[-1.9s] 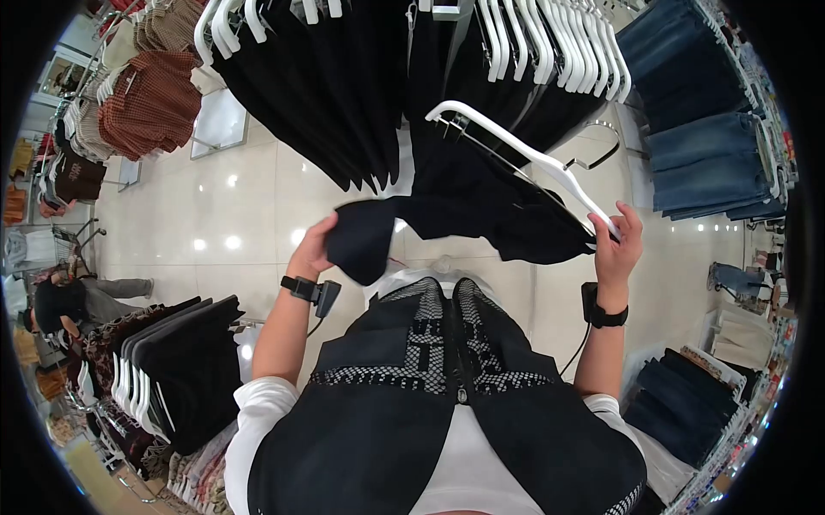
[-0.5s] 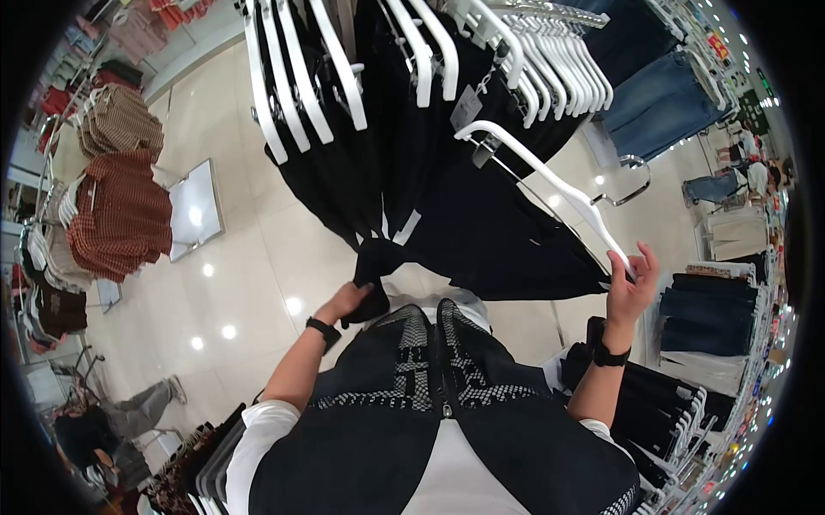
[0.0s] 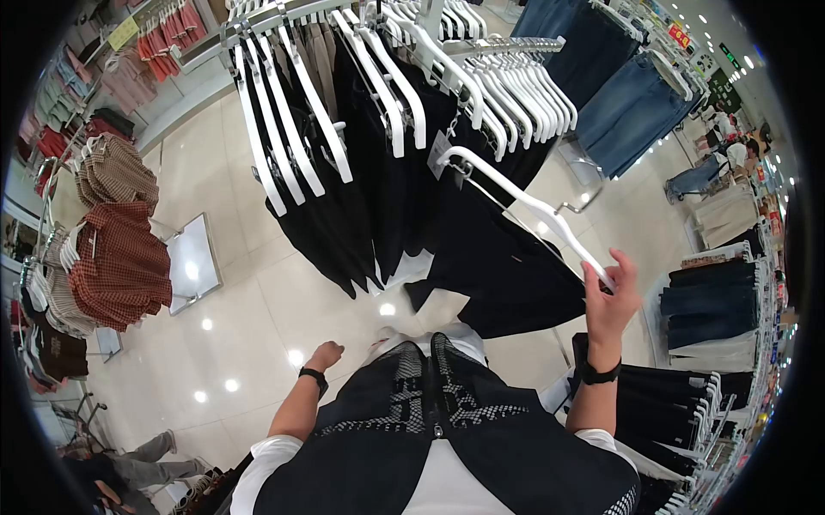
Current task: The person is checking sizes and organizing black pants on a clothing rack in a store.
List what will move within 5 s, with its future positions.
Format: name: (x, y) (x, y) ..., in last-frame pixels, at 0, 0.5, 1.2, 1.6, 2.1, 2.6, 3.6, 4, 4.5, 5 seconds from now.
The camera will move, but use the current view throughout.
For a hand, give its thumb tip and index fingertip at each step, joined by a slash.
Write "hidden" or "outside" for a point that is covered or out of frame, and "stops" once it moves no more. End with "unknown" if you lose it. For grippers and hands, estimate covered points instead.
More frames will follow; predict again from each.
black pants on white clip hanger: (496, 257) (478, 231) (452, 170) (440, 155) (437, 138) (434, 139) hidden hidden hidden hidden
dark pants with white tag on white hanger: (412, 161) (412, 161) (412, 161) (412, 161) (412, 161) (412, 161) (412, 161) (412, 161) (385, 88) (400, 108)
left hand: (344, 348)/(338, 348) (356, 332)/(349, 334) (353, 350)/(350, 351) (350, 354)/(347, 355) (350, 362)/(349, 366) (358, 362)/(357, 362) (386, 381)/(383, 383) (328, 345)/(330, 348) (319, 341)/(320, 344) (322, 344)/(323, 345)
right hand: (588, 264)/(614, 250) (538, 216)/(548, 199) (496, 87)/(496, 66) (443, 52)/(448, 40) (449, 115)/(468, 87) (514, 190)/(523, 173) (392, 100)/(399, 60) (367, 108)/(352, 59) (370, 68)/(387, 31) (390, 66)/(401, 35)

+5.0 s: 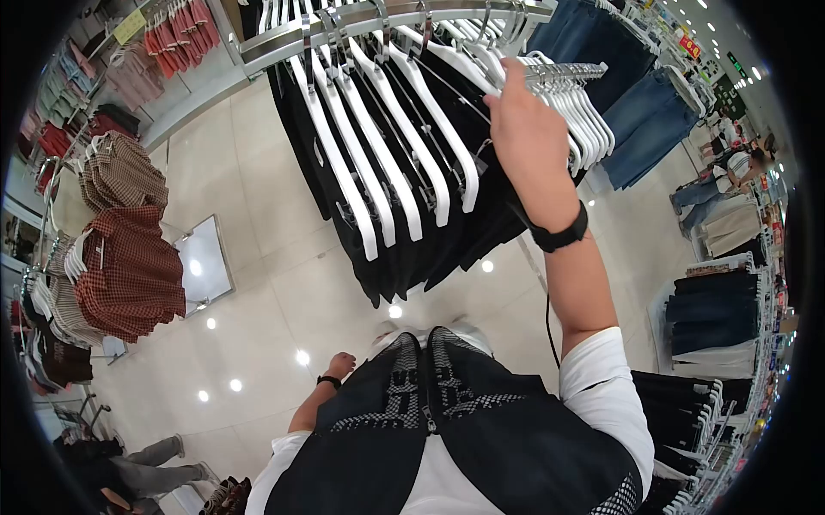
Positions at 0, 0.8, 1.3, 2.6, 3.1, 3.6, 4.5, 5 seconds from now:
dark pants with white tag on white hanger: (474, 135) (517, 203) (544, 254) (505, 266) (492, 289) (488, 302) (508, 304) (504, 296)
left hand: (354, 358)/(354, 358) (385, 329)/(384, 330) (489, 296)/(472, 274) (486, 331)/(478, 312) (438, 368)/(454, 324) (400, 346)/(428, 336) (425, 376)/(461, 356) (499, 400)/(484, 371)
right hand: (491, 99)/(506, 68) (637, 208)/(656, 192) (670, 243)/(683, 231) (629, 231)/(638, 215) (618, 265)/(631, 248) (608, 291)/(623, 272) (623, 274)/(631, 260) (625, 278)/(637, 257)

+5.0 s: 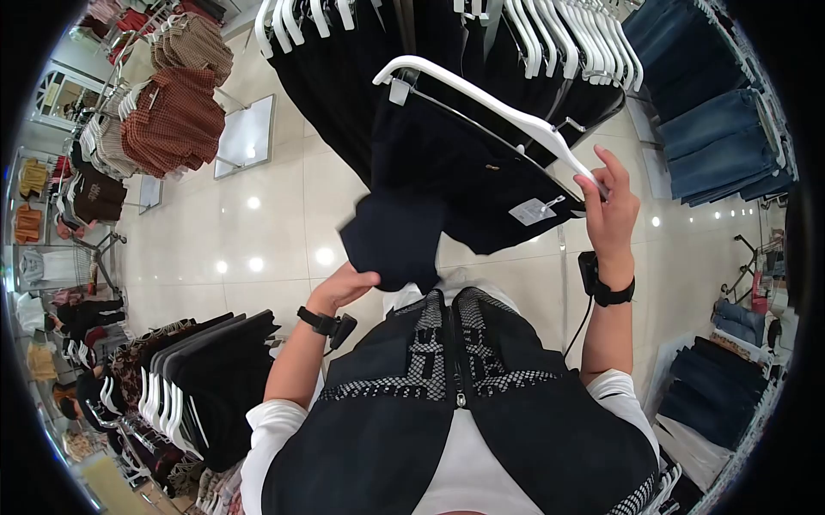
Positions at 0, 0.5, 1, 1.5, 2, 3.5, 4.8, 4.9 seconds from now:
dark pants with white tag on white hanger: (451, 180) (429, 181) (419, 161) (416, 187) (430, 191) (437, 107) (434, 34) (434, 34)
dark pants with gold emblem on white hanger: (365, 49) (365, 49) (365, 49) (365, 49) (365, 49) (365, 49) (378, 3) (384, 1)
left hand: (379, 274)/(389, 243) (344, 212)/(358, 214) (329, 210)/(347, 195) (334, 198)/(348, 200) (373, 202)/(380, 168) (338, 186)/(348, 186) (320, 182)/(327, 184) (321, 184)/(328, 186)
right hand: (578, 175)/(596, 146) (532, 156)/(549, 123) (510, 144)/(531, 110) (491, 168)/(510, 135) (565, 169)/(591, 134) (457, 91)/(471, 63) outside outside

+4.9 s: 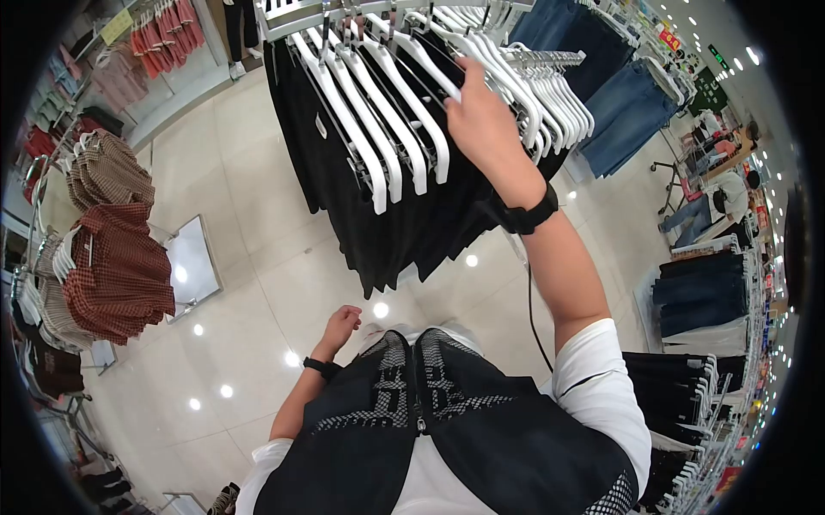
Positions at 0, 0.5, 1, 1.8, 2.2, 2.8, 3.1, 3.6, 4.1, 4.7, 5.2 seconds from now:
dark pants with gold emblem on white hanger: (445, 122) (480, 154) (515, 212) (523, 273) (487, 321) (498, 280) (508, 270) (505, 280) (510, 270) (449, 257) (474, 272)
left hand: (355, 314)/(360, 312) (359, 322)/(363, 320) (388, 311)/(389, 310) (523, 301)/(508, 271) (497, 313)/(482, 296) (478, 296)/(471, 287) (502, 304)/(493, 298) (507, 329)/(488, 318) (502, 331)/(483, 316) (467, 291)/(460, 270) (440, 342)/(442, 330)
right hand: (451, 100)/(467, 65) (514, 83)/(532, 47) (607, 203)/(621, 163) (624, 259)/(625, 233) (607, 296)/(607, 284) (595, 233)/(598, 218) (584, 225)/(583, 211) (575, 225)/(573, 206) (621, 234)/(632, 217) (671, 255)/(696, 211) (604, 262)/(622, 236)

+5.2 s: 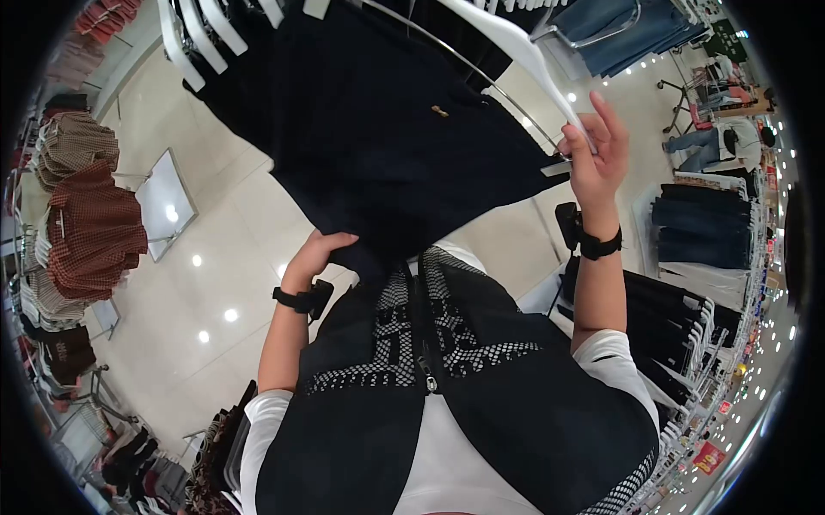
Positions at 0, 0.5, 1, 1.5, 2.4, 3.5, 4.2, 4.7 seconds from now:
dark pants with gold emblem on white hanger: (393, 148) (394, 188) (402, 199) (424, 183) (441, 197) (424, 193) (353, 173) (349, 170)
left hand: (353, 236)/(359, 221) (305, 247)/(336, 244) (296, 250)/(325, 239) (375, 259)/(370, 232) (407, 273)/(402, 259) (373, 287)/(365, 269) (314, 249)/(320, 240) (304, 248)/(305, 236)
right hand: (563, 129)/(590, 92) (557, 175)/(580, 142) (558, 183)/(582, 150) (553, 142)/(561, 112) (524, 130)/(523, 101) (538, 120)/(546, 86) (499, 118)/(508, 72) (505, 119)/(522, 72)

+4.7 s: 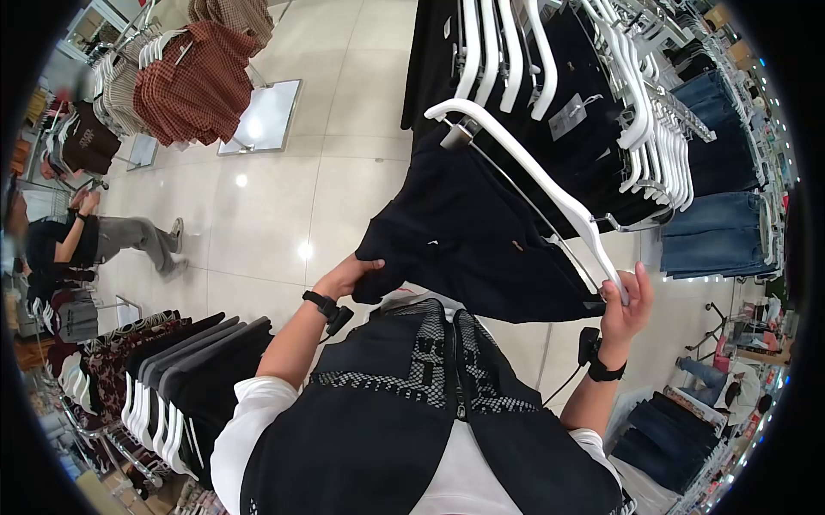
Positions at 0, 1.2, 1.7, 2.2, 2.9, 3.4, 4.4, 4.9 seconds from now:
dark pants with gold emblem on white hanger: (477, 238) (531, 252) (532, 275) (545, 268) (589, 246) (592, 200) (572, 137) (576, 107)
left hand: (384, 260)/(387, 251) (422, 320)/(427, 292) (431, 312)/(437, 290) (446, 308)/(444, 295) (420, 293)/(417, 289) (400, 303)/(399, 303) (385, 297)/(383, 298) (371, 288)/(370, 289)
right hand: (604, 283)/(636, 262) (650, 278)/(678, 258) (643, 289)/(671, 263) (661, 301)/(690, 279) (649, 276)/(676, 252) (661, 171)/(676, 144) (615, 85)/(633, 61) (567, 91)/(589, 64)

